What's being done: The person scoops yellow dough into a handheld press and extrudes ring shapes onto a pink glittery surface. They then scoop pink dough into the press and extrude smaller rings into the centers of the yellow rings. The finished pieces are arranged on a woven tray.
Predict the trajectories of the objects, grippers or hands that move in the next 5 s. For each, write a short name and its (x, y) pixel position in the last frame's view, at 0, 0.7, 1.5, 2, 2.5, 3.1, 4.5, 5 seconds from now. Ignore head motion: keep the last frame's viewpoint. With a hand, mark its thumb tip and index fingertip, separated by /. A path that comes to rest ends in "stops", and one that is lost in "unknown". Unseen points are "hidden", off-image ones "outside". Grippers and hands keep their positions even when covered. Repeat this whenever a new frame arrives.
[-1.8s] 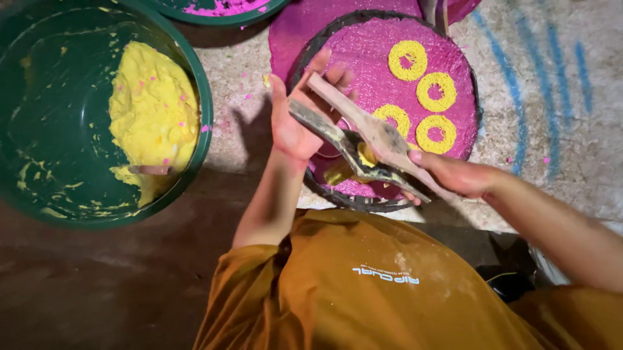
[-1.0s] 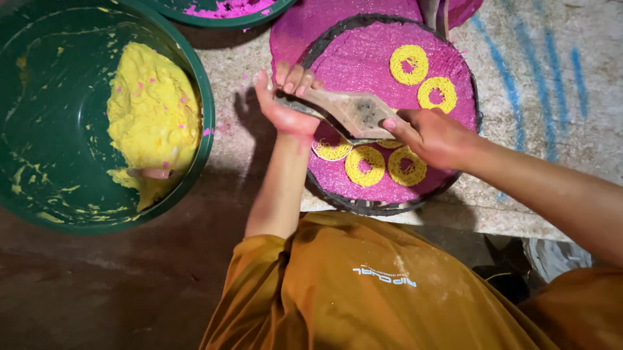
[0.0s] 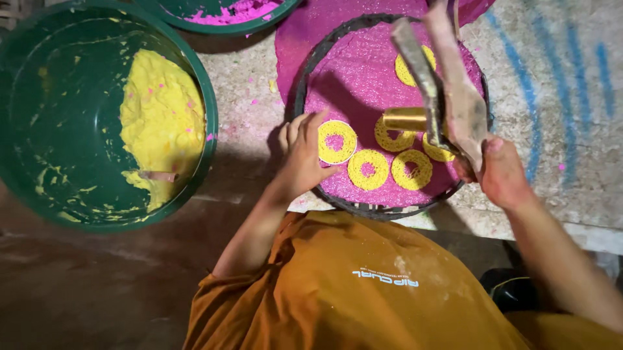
wooden press with brass nozzle and yellow dough: (448, 117) (491, 143) (360, 284) (125, 241) outside outside (56, 181) outside
thin white ring mold: (335, 142) (350, 115) (338, 102) stops
wooden spatula with yellow dough: (156, 176) (156, 176) (156, 176) (149, 182) (142, 189) (165, 177) hidden (88, 163)
left hand: (340, 169)/(323, 112) (350, 145)/(338, 87) (327, 268)/(346, 254) (91, 262)/(125, 218) (9, 218)/outside (9, 190)/outside (88, 196)/(36, 160) (7, 163)/outside
right hand: (494, 142)/(454, 152) (525, 181)/(478, 172) (413, 317)/(407, 262) (254, 224)/(248, 191) (127, 195)/(128, 171) (155, 178)/(141, 179) (60, 205)/(57, 193) (75, 196)/(18, 170)

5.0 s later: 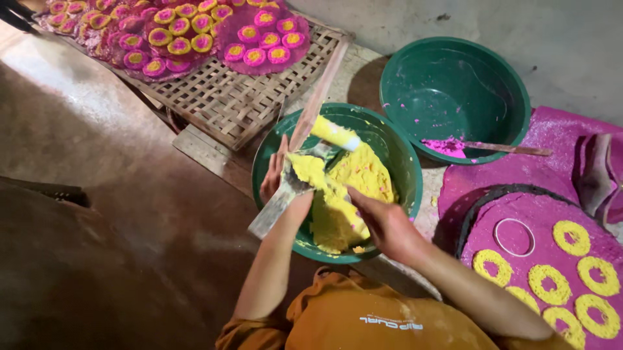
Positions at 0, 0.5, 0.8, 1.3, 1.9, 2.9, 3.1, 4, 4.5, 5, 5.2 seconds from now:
wooden press with brass nozzle and yellow dough: (302, 165) (297, 149) (285, 136) (509, 279) (609, 333) outside outside (622, 303) (584, 258) (595, 253) (589, 252)
thin white ring mold: (514, 237) (514, 237) (514, 237) (514, 237) (514, 237) (514, 237) (510, 253) hidden hidden (590, 258) (590, 258)
round black tray with pink liner: (550, 272) (550, 272) (550, 272) (550, 272) (550, 272) (584, 273) (594, 268) stops
wooden spatula with yellow dough: (341, 194) (337, 192) (357, 212) (367, 223) stops
left hand: (315, 174)/(296, 151) (307, 151)/(293, 124) (298, 164)/(298, 155) (463, 256)/(481, 254) (578, 338)/(583, 321) (500, 269)/(513, 224) (503, 267)/(530, 226) (573, 218)/(609, 216) (522, 181)/(535, 189) (533, 176)/(546, 186) (526, 171)/(543, 183)
right hand: (362, 217)/(348, 186) (359, 212)/(351, 190) (373, 216)/(363, 189) (617, 312)/(611, 256) outside outside outside outside outside/(592, 321) outside/(612, 294) outside/(594, 295)

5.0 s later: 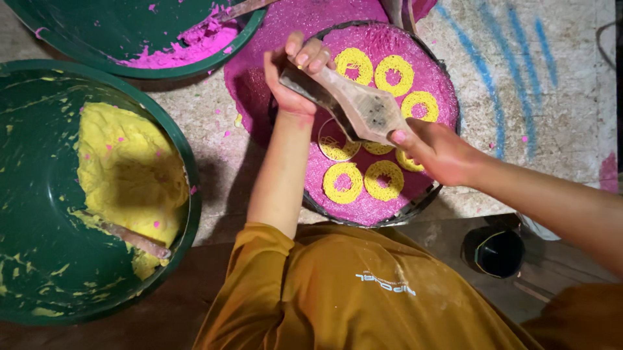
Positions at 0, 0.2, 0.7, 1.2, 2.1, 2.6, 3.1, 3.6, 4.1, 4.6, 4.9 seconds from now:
wooden press with brass nozzle and yellow dough: (362, 112) (356, 114) (438, 95) (500, 118) (436, 119) (339, 108) (338, 103) (321, 117) (441, 89) (507, 100) (484, 98)
thin white ring mold: (339, 140) (339, 140) (339, 140) (346, 135) (311, 126) (311, 126) (311, 126) (311, 126) (311, 125) (263, 150) (250, 199)
left hand: (270, 54)/(290, 58) (258, 52)/(283, 57) (325, 65)/(344, 57) (352, 154)/(331, 104) (280, 137)/(260, 114) (221, 47)/(254, 60) (243, 51)/(263, 67) (224, 55)/(247, 73) (316, 149)/(295, 89) (280, 173)/(242, 132) (267, 211)/(233, 178)
right hand: (398, 130)/(397, 136) (389, 137)/(384, 147) (475, 119)/(462, 142) (533, 163)/(482, 157) (471, 147)/(430, 158) (374, 108)/(382, 145) (368, 113)/(371, 113) (352, 119)/(359, 139) (475, 115)/(445, 136) (486, 127)/(493, 139) (468, 124)/(496, 128)

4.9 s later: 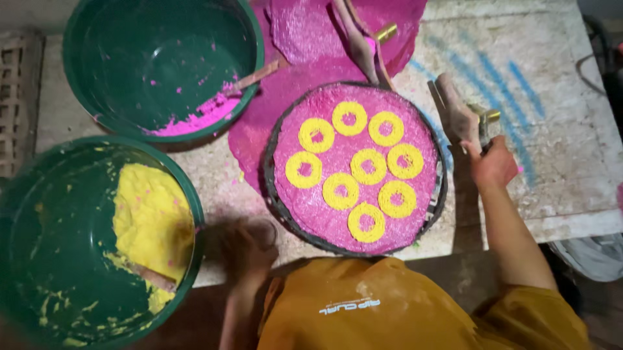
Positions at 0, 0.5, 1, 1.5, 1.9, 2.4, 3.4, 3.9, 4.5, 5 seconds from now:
wooden press with brass nozzle and yellow dough: (465, 119) (451, 100) stops
wooden press with brass nozzle and pink dough: (364, 44) (357, 40) (384, 27) (305, 139) (301, 143) (331, 158) (352, 151) (365, 157) outside outside
round black tray with pink liner: (356, 169) (356, 169) (352, 163) (344, 161) stops
left hand: (275, 244)/(242, 216) (272, 241)/(236, 221) (281, 175)/(262, 150) (239, 100)/(256, 116) (243, 108)/(253, 124) (272, 120)/(280, 137) (324, 161)/(312, 157) (329, 196)/(319, 154) (175, 347)/(169, 340) (20, 260)/(74, 246)
right hand: (462, 144)/(492, 144) (364, 71)/(381, 51) (415, 48)/(405, 58) (349, 137)/(357, 155) (337, 146)/(339, 145) (371, 160)/(374, 172) (381, 154)/(388, 168) (394, 172)/(395, 160) outside (28, 136)/(8, 132)

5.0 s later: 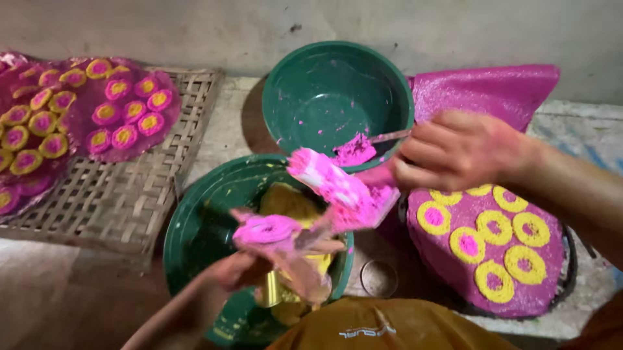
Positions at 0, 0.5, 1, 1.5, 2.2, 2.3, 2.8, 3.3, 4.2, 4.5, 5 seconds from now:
wooden press with brass nozzle and pink dough: (307, 224) (262, 105) (269, 106) (265, 105) (295, 162) (293, 160) (270, 146) (284, 137) (308, 167) (296, 172) (292, 171)
wooden spatula with pink dough: (387, 137) (393, 137) (391, 161) (372, 162) (371, 135) (370, 139) (313, 147) (331, 165) (383, 147) (362, 175) (391, 179)
left hand: (276, 242)/(298, 241) (277, 123)/(276, 118) (284, 121)/(283, 116) (282, 120)/(282, 117) (312, 165)/(301, 136) (309, 166)/(298, 136) (280, 158)/(253, 128) (296, 145)/(252, 114) (319, 175)/(305, 143) (302, 191)/(308, 181) (304, 182)/(300, 158)
right hand: (399, 158)/(404, 154) (382, 135)/(378, 129) (403, 154)/(397, 156) (380, 159)/(363, 160) (393, 136)/(367, 131) (363, 152)/(340, 148) (343, 182)/(318, 148) (345, 192)/(337, 166) (369, 167)/(354, 160) (388, 190)/(358, 174) (403, 193)/(378, 175)

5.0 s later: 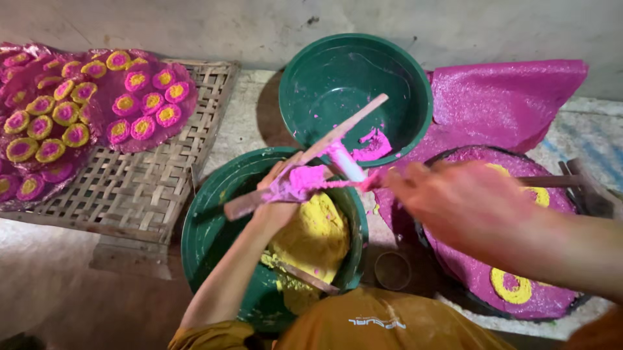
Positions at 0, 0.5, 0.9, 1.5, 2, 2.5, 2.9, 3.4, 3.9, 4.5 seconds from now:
wooden press with brass nozzle and pink dough: (307, 173) (286, 151) (289, 128) (297, 121) (303, 114) (317, 109) (269, 101) (405, 204) (407, 299) (586, 285)
wooden spatula with pink dough: (409, 182) (391, 163) (333, 181) (393, 122) (383, 94) (361, 116) (358, 133) (402, 143) stops
left hand: (319, 184)/(315, 160) (298, 156)/(300, 151) (301, 138)/(287, 113) (300, 148)/(300, 133) (311, 149)/(309, 134) (334, 136)/(332, 131) (295, 126)/(291, 114) (373, 239)/(387, 217) (417, 314)/(427, 291) (443, 266)/(429, 230)
right hand: (424, 197)/(397, 178) (418, 188)/(403, 167) (355, 196)/(345, 171) (403, 135)/(397, 114) (406, 107)/(399, 88) (370, 132)/(371, 113) (375, 141)/(368, 124) (478, 188)/(431, 133) (440, 338)/(444, 323) outside/(559, 309)

